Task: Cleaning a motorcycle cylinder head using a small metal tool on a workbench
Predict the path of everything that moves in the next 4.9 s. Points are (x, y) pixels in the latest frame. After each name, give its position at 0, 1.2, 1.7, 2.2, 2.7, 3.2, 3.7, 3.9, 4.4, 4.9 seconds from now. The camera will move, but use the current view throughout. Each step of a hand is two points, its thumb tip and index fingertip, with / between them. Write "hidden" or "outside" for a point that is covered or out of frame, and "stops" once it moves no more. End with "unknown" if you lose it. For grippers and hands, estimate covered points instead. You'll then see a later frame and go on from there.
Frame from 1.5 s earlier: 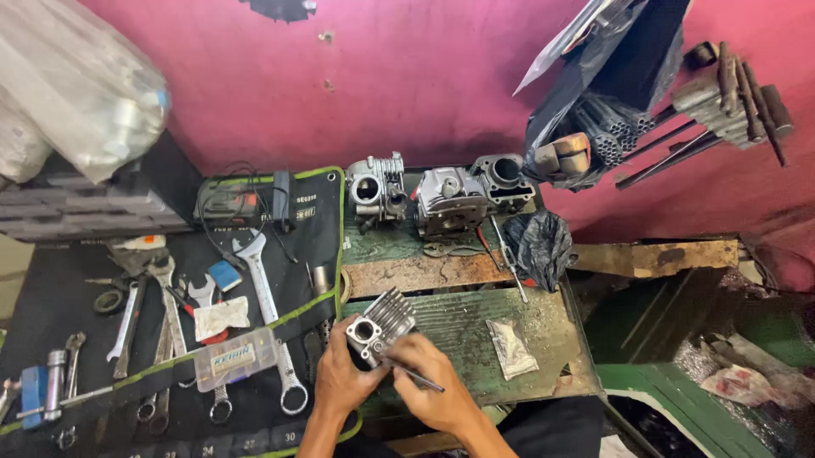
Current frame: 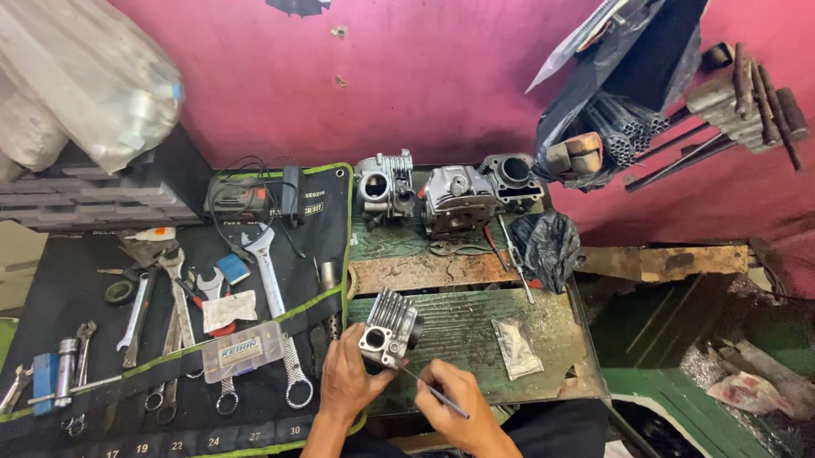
slim metal scraping tool: (434, 392) (422, 398) (431, 382) (427, 358) (419, 350) (433, 355) (427, 381) (427, 383) (421, 394) (436, 374)
right hand: (417, 384)/(433, 395) (404, 396)/(408, 394) (416, 373)/(417, 369) (410, 356)/(410, 350) (399, 349)/(398, 352) (414, 349)/(409, 356) (407, 377)/(401, 370) (409, 378)/(399, 360) (404, 389)/(396, 377) (421, 369)/(419, 371)

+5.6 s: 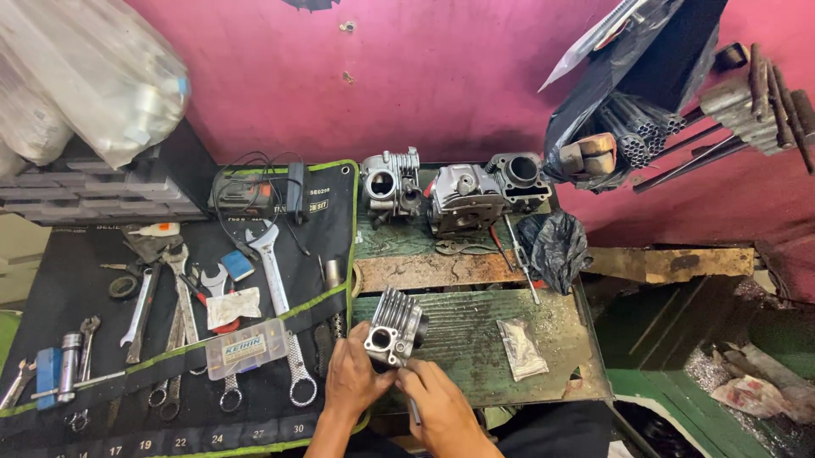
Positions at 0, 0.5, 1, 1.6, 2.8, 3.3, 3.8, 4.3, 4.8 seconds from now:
slim metal scraping tool: (411, 402) (453, 374) (439, 378) (441, 374) (441, 371) (441, 368) (419, 402) (427, 405) (427, 380)
right hand: (413, 398)/(398, 376) (438, 368)/(433, 362) (425, 374)/(423, 368) (428, 368)/(423, 363) (428, 369)/(425, 361) (427, 359)/(426, 357) (406, 386)/(407, 386) (439, 424)/(426, 401) (410, 374)/(406, 368)

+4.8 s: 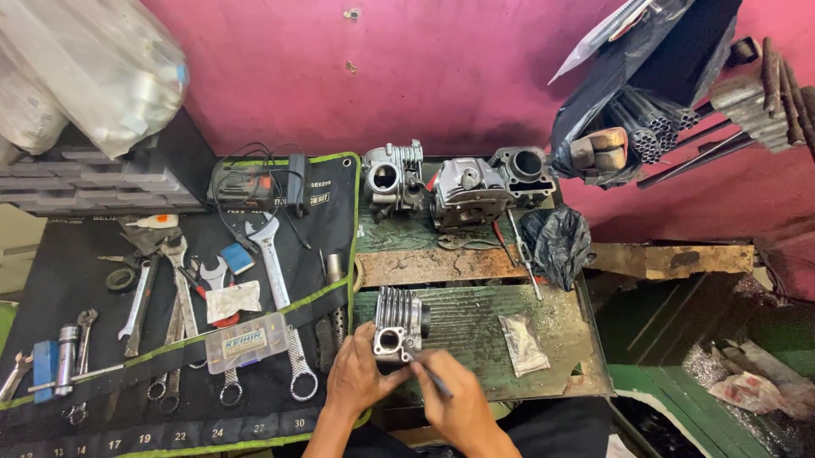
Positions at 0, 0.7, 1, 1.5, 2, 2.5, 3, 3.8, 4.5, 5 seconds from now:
slim metal scraping tool: (432, 377) (453, 371) (449, 365) (473, 360) (467, 369) (436, 376) (440, 381) (456, 377) (437, 372) (439, 381)
left hand: (410, 369)/(371, 333) (409, 368)/(371, 333) (410, 369)/(372, 334) (411, 366)/(372, 332) (435, 331)/(375, 304) (435, 333)/(378, 300) (434, 331)/(378, 299) (436, 336)/(380, 299) (422, 348)/(381, 295) (423, 349)/(383, 297)
right hand: (415, 371)/(411, 365) (440, 361)/(438, 375) (437, 358)/(434, 369) (458, 351)/(450, 354) (449, 362)/(452, 358) (428, 371)/(426, 356) (434, 382)/(430, 369) (436, 369)/(434, 356) (429, 375)/(422, 354) (428, 377)/(423, 359)

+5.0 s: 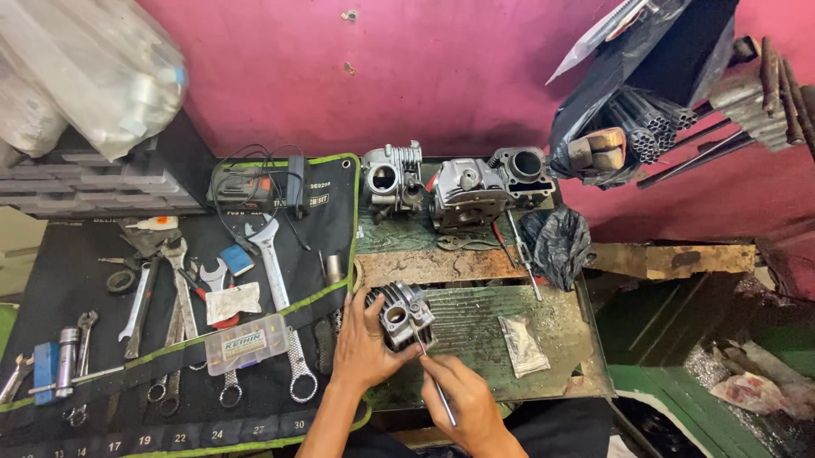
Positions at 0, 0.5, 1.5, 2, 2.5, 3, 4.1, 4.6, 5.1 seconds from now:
slim metal scraping tool: (437, 382) (465, 356) (432, 392) (449, 375) (444, 389) (448, 368) (439, 378) (452, 362) (441, 349)
right hand: (427, 378)/(421, 360) (450, 353)/(437, 353) (420, 388)/(415, 371) (438, 369)/(430, 357) (430, 383)/(423, 372) (436, 363)/(428, 356) (426, 377)/(421, 361) (437, 354)/(430, 356) (446, 348)/(439, 343)

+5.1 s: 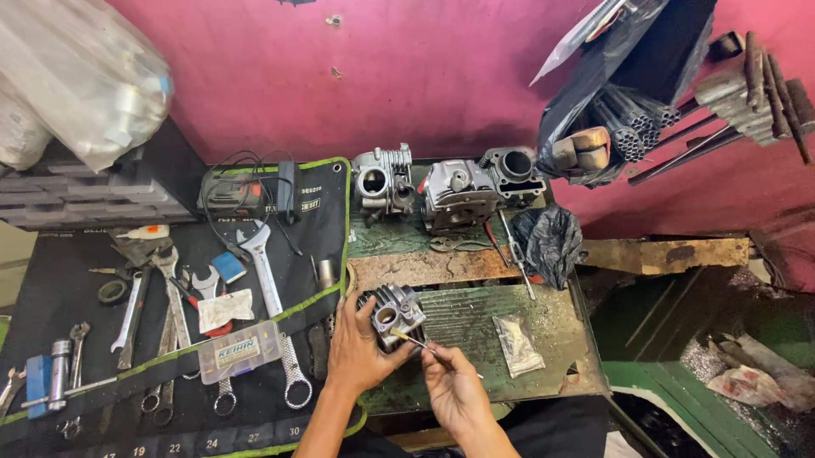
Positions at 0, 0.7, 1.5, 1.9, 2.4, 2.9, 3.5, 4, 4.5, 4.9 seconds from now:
slim metal scraping tool: (434, 351) (422, 396) (439, 365) (416, 388) (448, 343) (444, 351) (443, 361) (429, 372) (407, 398) (431, 372)
right hand: (438, 350)/(432, 346) (408, 382)/(401, 372) (428, 356)/(420, 357) (407, 372)/(402, 359) (440, 337)/(432, 333) (441, 345)/(434, 344) (428, 351)/(421, 350) (414, 368)/(412, 360) (385, 391)/(371, 368) (412, 360)/(409, 360)

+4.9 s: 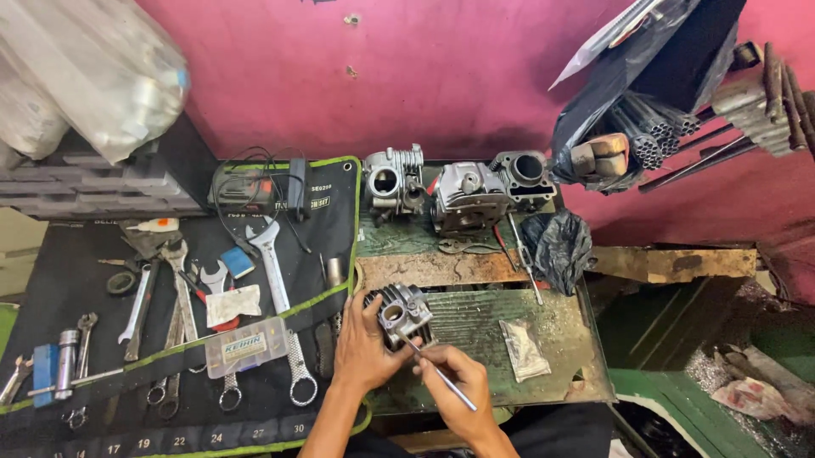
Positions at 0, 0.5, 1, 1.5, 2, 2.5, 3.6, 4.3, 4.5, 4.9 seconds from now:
slim metal scraping tool: (442, 375) (424, 388) (463, 378) (460, 380) (469, 374) (470, 379) (476, 379) (461, 386) (469, 384) (478, 377)
right hand: (423, 363)/(420, 362) (413, 371)/(412, 348) (447, 356)/(446, 347) (438, 365)/(436, 363) (451, 357)/(448, 350) (448, 367)/(447, 360) (454, 365)/(453, 361) (448, 365)/(442, 361) (447, 369)/(444, 369) (462, 361)/(461, 356)

